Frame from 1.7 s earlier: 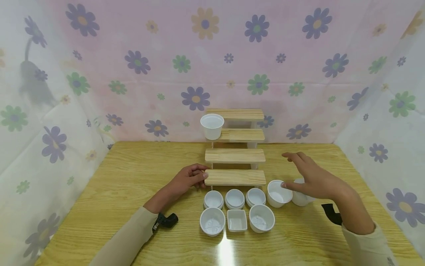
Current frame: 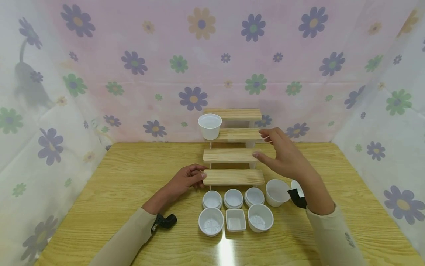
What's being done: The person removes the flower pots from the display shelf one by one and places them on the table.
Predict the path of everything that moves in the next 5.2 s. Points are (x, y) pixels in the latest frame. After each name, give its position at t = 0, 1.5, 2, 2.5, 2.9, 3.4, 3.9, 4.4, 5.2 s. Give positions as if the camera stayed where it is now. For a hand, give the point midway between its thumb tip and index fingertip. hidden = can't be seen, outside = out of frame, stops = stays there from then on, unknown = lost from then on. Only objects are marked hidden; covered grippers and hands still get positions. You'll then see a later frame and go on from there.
right hand: (253, 143) (240, 141) (234, 136) (230, 134) (229, 133) (224, 130) (220, 130) (217, 129) (215, 127)

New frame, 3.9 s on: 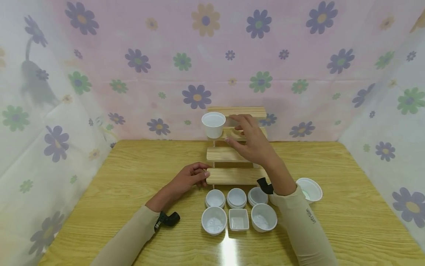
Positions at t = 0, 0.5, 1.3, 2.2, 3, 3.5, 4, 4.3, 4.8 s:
white round plastic flower pot: (213, 124) (213, 124) (213, 124) (214, 123) (215, 124) (219, 127) (224, 131) (227, 135) (231, 140)
right hand: (224, 129) (221, 128) (218, 126) (208, 122) (209, 123) (211, 126) (216, 130) (219, 134) (223, 140)

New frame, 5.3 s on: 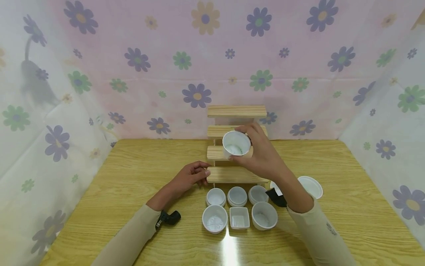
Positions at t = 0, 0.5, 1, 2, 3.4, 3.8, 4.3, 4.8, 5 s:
white round plastic flower pot: (236, 144) (240, 149) (249, 153) (273, 157) (295, 161) (303, 162) (312, 165) (322, 168) (326, 169)
right hand: (228, 146) (233, 150) (240, 154) (265, 156) (288, 158) (295, 159) (304, 163) (314, 165) (318, 166)

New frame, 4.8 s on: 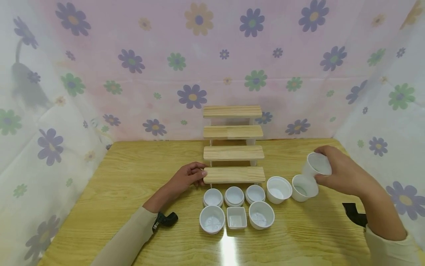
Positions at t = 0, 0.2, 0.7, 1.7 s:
white round plastic flower pot: (317, 166) (321, 167) (327, 172) (326, 184)
right hand: (309, 163) (313, 164) (323, 171) (323, 183)

